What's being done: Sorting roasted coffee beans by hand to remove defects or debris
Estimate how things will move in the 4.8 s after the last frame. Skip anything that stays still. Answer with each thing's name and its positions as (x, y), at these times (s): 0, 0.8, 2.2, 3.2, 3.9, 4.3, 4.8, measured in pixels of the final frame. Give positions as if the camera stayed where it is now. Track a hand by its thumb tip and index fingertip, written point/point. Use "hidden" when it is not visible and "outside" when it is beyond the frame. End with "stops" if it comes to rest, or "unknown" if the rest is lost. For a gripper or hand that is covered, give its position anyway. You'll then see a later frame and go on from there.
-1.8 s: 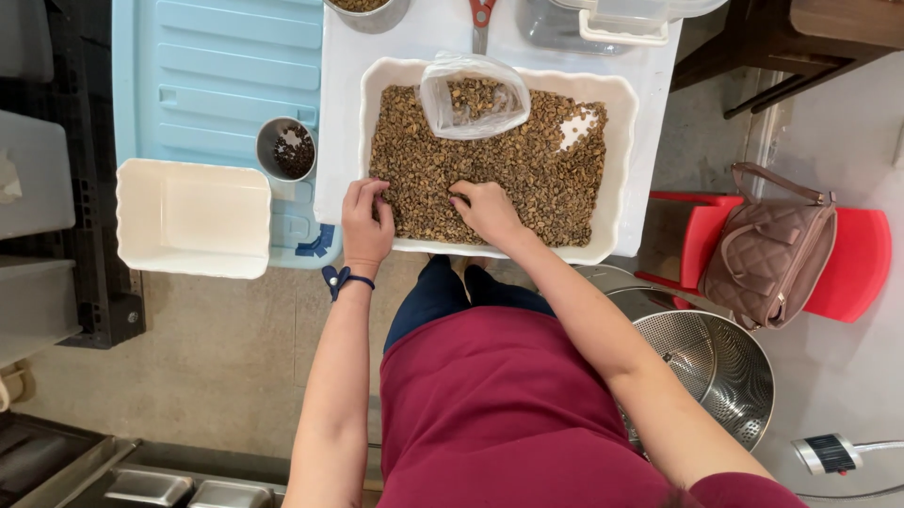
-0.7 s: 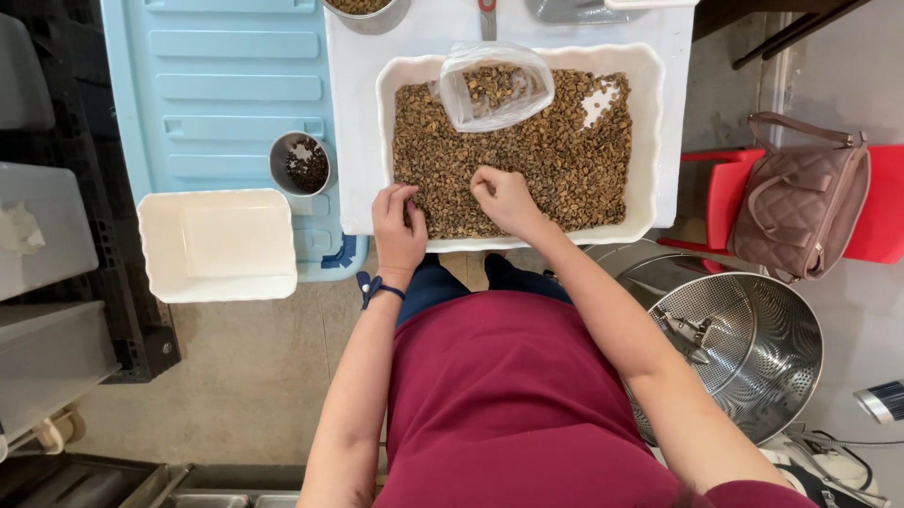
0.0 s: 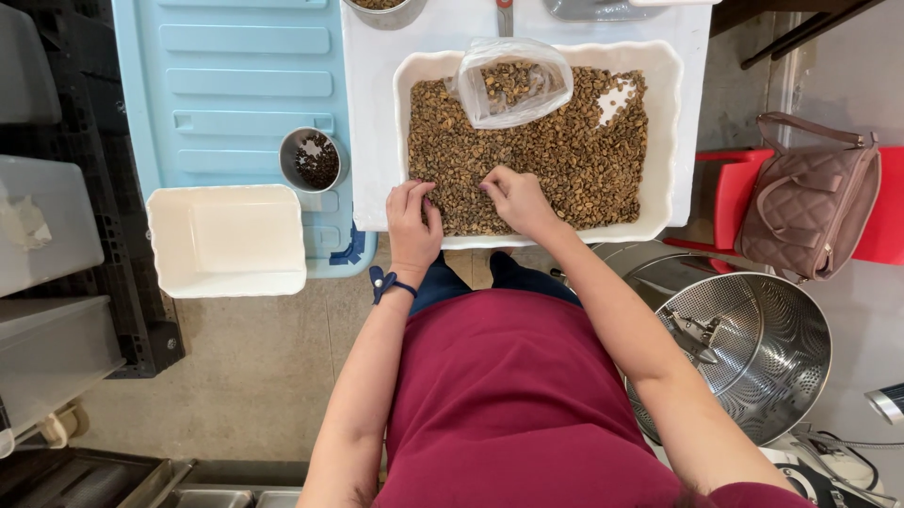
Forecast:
right hand: (488, 185)/(484, 187) (477, 176)/(466, 171) (490, 161)/(483, 176) (481, 151)/(474, 161) (450, 128)/(447, 121) (443, 140)/(442, 142) (532, 148)/(520, 150)

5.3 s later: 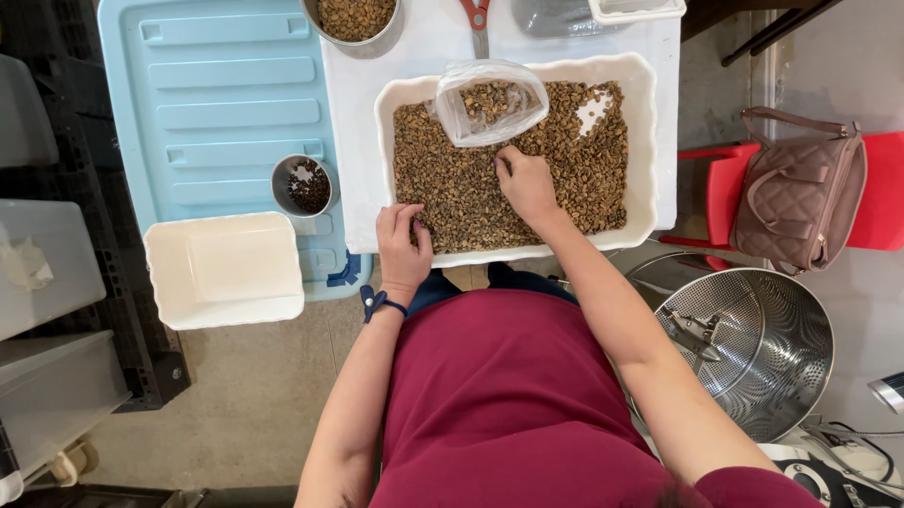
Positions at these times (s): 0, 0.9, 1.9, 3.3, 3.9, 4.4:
right hand: (500, 161)/(496, 160) (488, 185)/(479, 180) (504, 172)/(496, 184) (478, 191)/(469, 203) (454, 207)/(450, 206) (456, 185)/(451, 199)

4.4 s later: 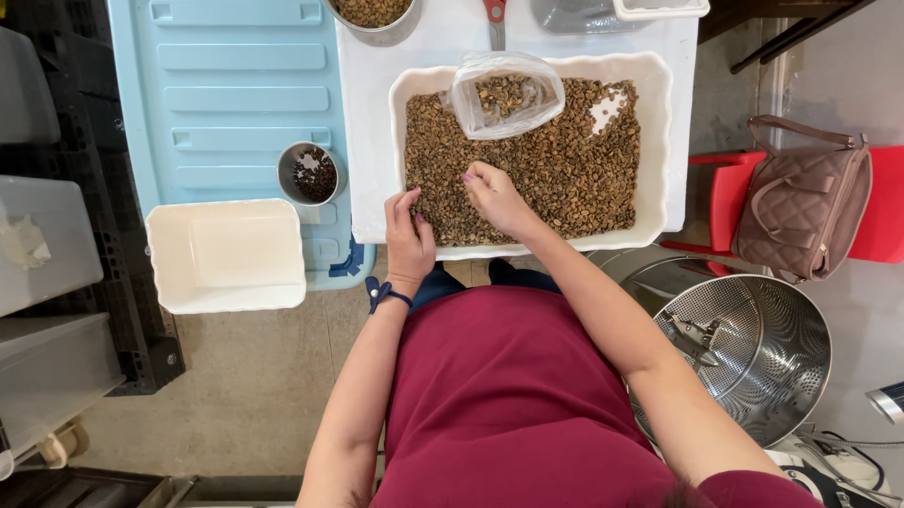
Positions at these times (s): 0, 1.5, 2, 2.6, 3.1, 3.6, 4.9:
left hand: (414, 215)/(418, 188) (419, 216)/(422, 193) (427, 212)/(428, 189) (431, 212)/(435, 192) stops
right hand: (467, 177)/(462, 191) (490, 102)/(487, 113) (574, 121)/(572, 131) (604, 196)/(601, 190) (582, 200)/(583, 198) (577, 193)/(571, 192) (523, 202)/(514, 199)

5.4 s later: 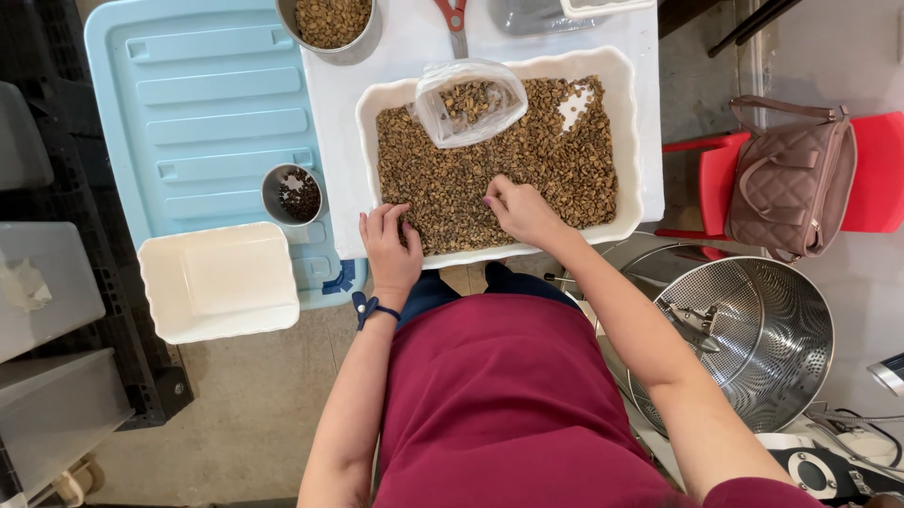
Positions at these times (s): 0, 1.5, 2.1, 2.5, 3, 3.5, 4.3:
right hand: (489, 203)/(489, 201) (476, 179)/(465, 188) (446, 172)/(444, 174) (449, 181)/(444, 180) (471, 193)/(463, 196) (450, 164)/(441, 160) (477, 159)/(463, 173)

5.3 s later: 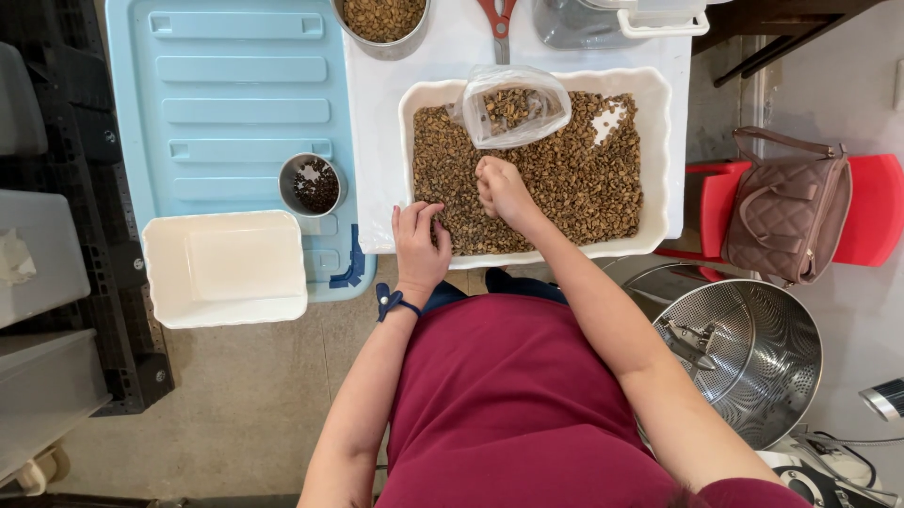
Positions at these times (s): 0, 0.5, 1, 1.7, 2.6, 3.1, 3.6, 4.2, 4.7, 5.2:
light brown coffee bean: hidden hidden hidden hidden (478, 186) (512, 187) (512, 196) hidden hidden hidden
right hand: (481, 174)/(481, 180) (462, 179)/(461, 181) (478, 168)/(467, 178) (450, 180)/(438, 179) (481, 182)/(479, 183) (517, 182)/(515, 189) (517, 200)/(514, 196) (568, 174)/(565, 178) (530, 211)/(522, 208) (522, 210)/(519, 204)

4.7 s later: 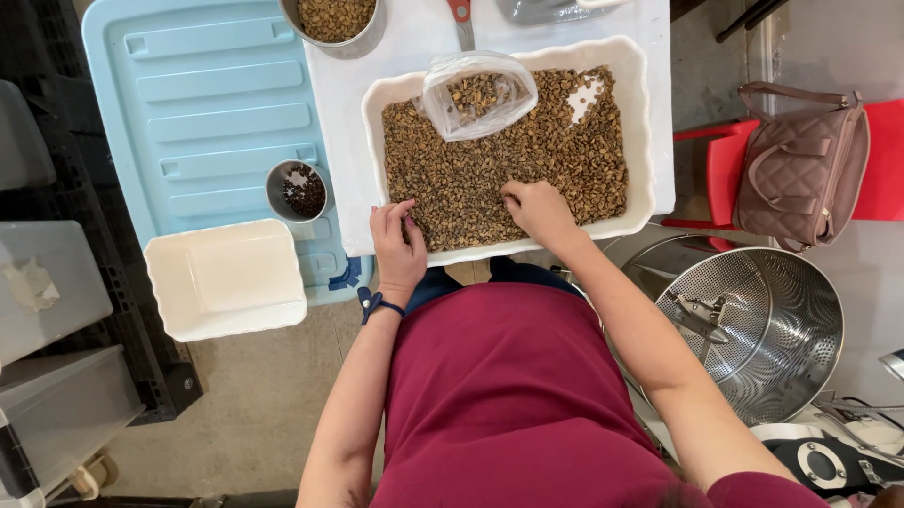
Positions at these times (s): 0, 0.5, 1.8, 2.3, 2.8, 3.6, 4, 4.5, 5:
right hand: (509, 198)/(502, 195) (502, 198)/(499, 192) (528, 156)/(523, 150) (542, 140)/(530, 147) (540, 134)/(532, 130) (565, 121)/(552, 130) (547, 123)/(536, 118) (531, 121)/(529, 116) (548, 143)/(536, 148)

